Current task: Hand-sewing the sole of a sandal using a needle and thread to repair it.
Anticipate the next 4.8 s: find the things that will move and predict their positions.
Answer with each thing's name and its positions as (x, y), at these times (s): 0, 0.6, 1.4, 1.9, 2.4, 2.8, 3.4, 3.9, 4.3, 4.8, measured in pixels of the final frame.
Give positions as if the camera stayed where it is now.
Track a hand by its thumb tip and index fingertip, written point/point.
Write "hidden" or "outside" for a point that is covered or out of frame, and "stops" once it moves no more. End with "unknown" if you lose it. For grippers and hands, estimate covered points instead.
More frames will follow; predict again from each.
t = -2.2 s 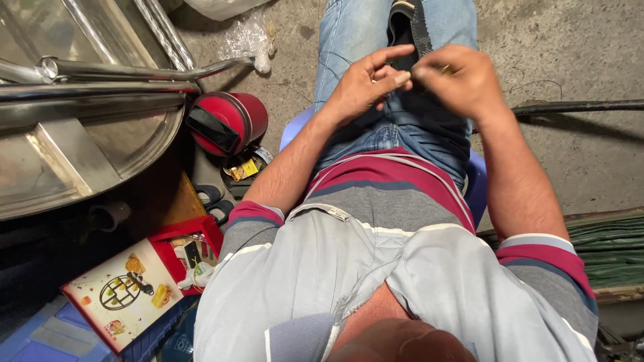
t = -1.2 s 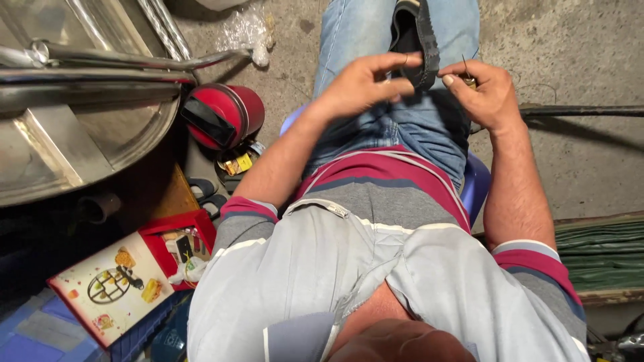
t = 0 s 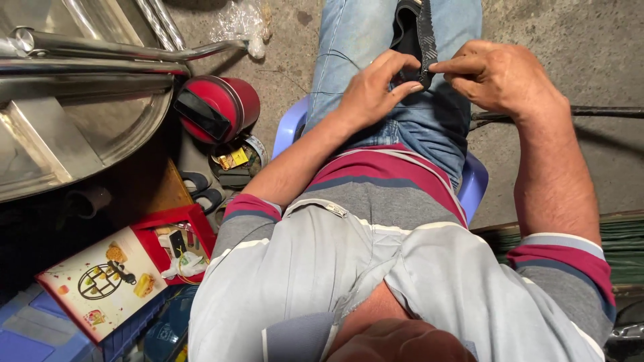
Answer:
brass-handled sewing awl: (445, 70) (442, 83) (438, 77) (442, 78) (472, 67) (469, 68) (445, 68) (518, 55) (466, 73) (467, 58)
black sewing thread: (340, 58) (344, 70) (402, 83) (343, 60) (440, 72) (438, 76) (410, 71) (440, 97) (400, 69) (342, 61)
left hand: (418, 85)/(417, 68) (427, 90)/(429, 85) (396, 91)/(397, 92) (409, 76)/(429, 56) (415, 69)/(436, 56) (410, 89)/(430, 54) (405, 69)/(410, 32) (391, 80)/(401, 75) (393, 66)/(411, 54) (412, 74)/(405, 35)
right hand: (455, 77)/(435, 65) (447, 83)/(438, 83) (446, 79)/(434, 72) (442, 86)/(434, 71) (451, 79)/(459, 63) (445, 74)/(448, 82) (424, 64)/(422, 63) (507, 42)/(518, 17) (440, 72)/(434, 68) (442, 55)/(436, 52)

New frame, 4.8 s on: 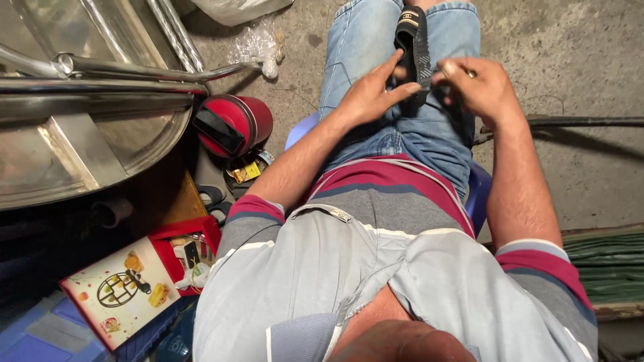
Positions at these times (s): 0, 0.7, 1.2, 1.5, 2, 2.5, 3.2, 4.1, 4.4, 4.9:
black sandal: (414, 56) (418, 63) (412, 70) (412, 70) (412, 69) (415, 70) (419, 78) (416, 73) (417, 72) (418, 68)
brass-handled sewing awl: (467, 71) (444, 83) (464, 64) (443, 107) (430, 108) (432, 108) (430, 113) (455, 112) (455, 116) (432, 117)
black sewing thread: (347, 72) (347, 72) (377, 94) (355, 92) (347, 89) (347, 90) (406, 113) (431, 106) (431, 115) (406, 112)
left hand: (415, 88)/(408, 52) (422, 113)/(419, 63) (373, 87)/(376, 92) (280, 61)/(270, 48) (410, 112)/(407, 107) (419, 111)/(418, 109) (398, 122)/(398, 123) (410, 108)/(432, 93) (411, 118)/(428, 91) (404, 125)/(409, 78)
right hand: (443, 70)/(437, 67) (423, 85)/(435, 51) (449, 73)/(446, 51) (444, 110)/(431, 94) (440, 113)/(422, 101) (434, 114)/(427, 100) (437, 119)/(431, 107) (441, 115)/(446, 104) (431, 118)/(436, 122) (419, 116)/(412, 108)

